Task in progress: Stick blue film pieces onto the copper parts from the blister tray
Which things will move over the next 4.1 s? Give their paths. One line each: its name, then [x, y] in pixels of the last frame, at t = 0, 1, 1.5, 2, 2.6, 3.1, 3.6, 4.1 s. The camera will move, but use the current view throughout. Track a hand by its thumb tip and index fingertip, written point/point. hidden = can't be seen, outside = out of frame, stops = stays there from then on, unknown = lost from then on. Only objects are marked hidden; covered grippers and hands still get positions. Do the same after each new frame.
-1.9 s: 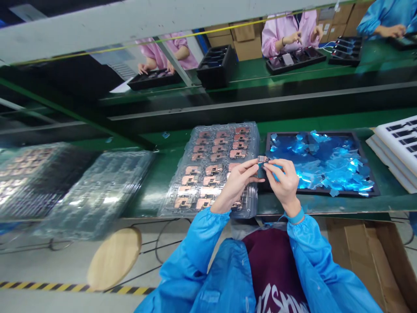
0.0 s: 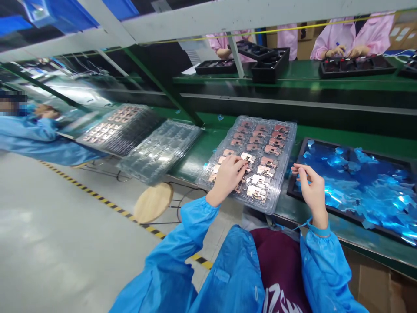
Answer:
copper part: [220, 117] [277, 142] [313, 157] [303, 169] [304, 171] [292, 161] [285, 164] [280, 169]
blue film piece: hidden hidden [310, 158] [301, 169] [302, 172] [315, 188] hidden hidden
right hand: [299, 169]/[293, 167] [317, 165]/[308, 162] [312, 161]/[315, 156] [306, 170]/[302, 170] [309, 170]/[304, 169] [308, 178]/[303, 176] [294, 166]/[303, 153] [280, 171]/[277, 164]

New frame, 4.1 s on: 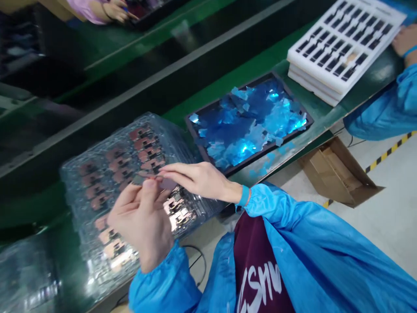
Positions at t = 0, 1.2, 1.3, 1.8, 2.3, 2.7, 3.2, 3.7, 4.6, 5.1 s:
copper part: [155, 180] [130, 235] [137, 230] hidden hidden hidden [127, 214] stops
copper part: hidden hidden hidden hidden hidden [155, 98] [198, 177] [196, 174] [183, 169] [163, 175]
blue film piece: hidden hidden hidden hidden hidden [154, 96] [197, 177] [194, 173] [187, 175] [231, 137]
left hand: [158, 181]/[158, 187] [125, 234]/[135, 227] [125, 233]/[136, 225] [109, 180]/[121, 173] unknown
right hand: [164, 180]/[153, 176] [251, 157]/[246, 151] [255, 154]/[249, 148] [253, 143]/[247, 141] [224, 147]/[209, 144] [212, 133]/[202, 124] [198, 171]/[198, 171] [198, 168]/[192, 167] [197, 176]/[188, 179] [216, 130]/[216, 123]

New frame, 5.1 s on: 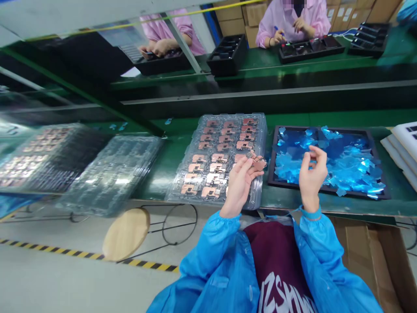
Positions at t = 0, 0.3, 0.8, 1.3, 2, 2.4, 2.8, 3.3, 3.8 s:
copper part: [257, 162] [259, 168] [207, 181] [212, 190] [210, 190] stops
copper part: hidden hidden hidden [168, 116] [209, 103] [225, 98] [238, 94] [253, 156] [253, 167]
left hand: [256, 159]/[254, 158] [259, 158]/[256, 162] [207, 180]/[214, 171] [211, 185]/[214, 185] [252, 123]/[256, 118] unknown
right hand: [306, 155]/[306, 150] [274, 163]/[278, 153] [271, 168]/[265, 169] [272, 169]/[266, 172] [278, 158]/[271, 157] [277, 157]/[270, 157] [278, 159]/[270, 160] [259, 153]/[260, 151] [259, 165]/[257, 163]

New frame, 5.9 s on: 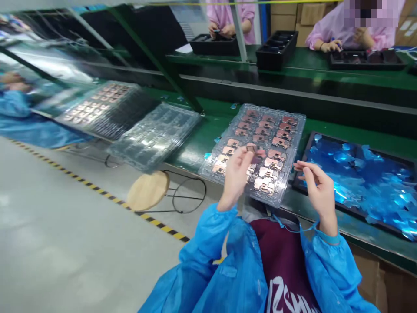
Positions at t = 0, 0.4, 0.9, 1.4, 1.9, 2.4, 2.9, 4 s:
copper part: [255, 153] [233, 142] stops
copper part: hidden hidden hidden hidden [275, 154] [285, 165] [285, 166] [277, 161]
left hand: [256, 150]/[259, 150] [237, 139]/[239, 141] [237, 101]/[234, 101] unknown
right hand: [304, 168]/[296, 164] [305, 172]/[298, 169] [307, 172]/[301, 169] [310, 167]/[306, 163] [279, 157]/[282, 151] [293, 163]/[288, 166] [291, 166]/[289, 160] [331, 160]/[339, 155]

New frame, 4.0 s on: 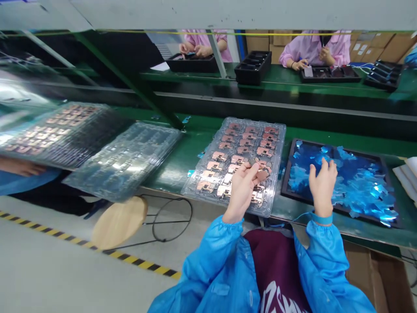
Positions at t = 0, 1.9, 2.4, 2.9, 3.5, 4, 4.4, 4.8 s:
copper part: hidden hidden [215, 136] [257, 171] [263, 172] [263, 177] [252, 163] [256, 170]
blue film piece: hidden hidden [213, 133] [256, 171] [263, 170] [263, 177] [276, 185] hidden

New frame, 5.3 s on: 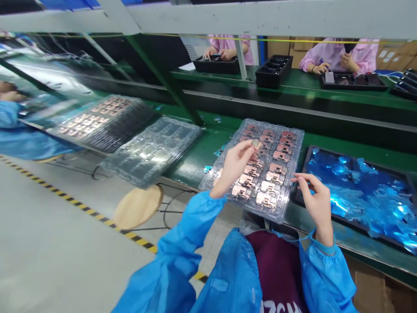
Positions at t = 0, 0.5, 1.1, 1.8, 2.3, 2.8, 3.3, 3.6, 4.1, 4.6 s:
copper part: hidden hidden [215, 152] [257, 173] [280, 181] [281, 176] [260, 167] [248, 148] [267, 142] [262, 141]
blue film piece: hidden hidden [217, 152] [260, 171] [278, 178] [277, 184] [322, 196] hidden hidden hidden
left hand: [257, 149]/[260, 146] [259, 147]/[262, 145] [223, 153]/[214, 152] [261, 176]/[261, 173] [276, 184]/[278, 178] [276, 181]/[276, 173] [259, 161]/[259, 162] [252, 147]/[251, 147] [267, 140]/[270, 141] [210, 167]/[204, 166]
right hand: [299, 178]/[294, 176] [302, 179]/[298, 178] [299, 176]/[297, 175] [270, 180]/[271, 166] [288, 174]/[279, 174] [283, 183]/[277, 183] [317, 182]/[316, 180] [338, 177]/[343, 168] [335, 176]/[345, 166] [328, 172]/[338, 156]

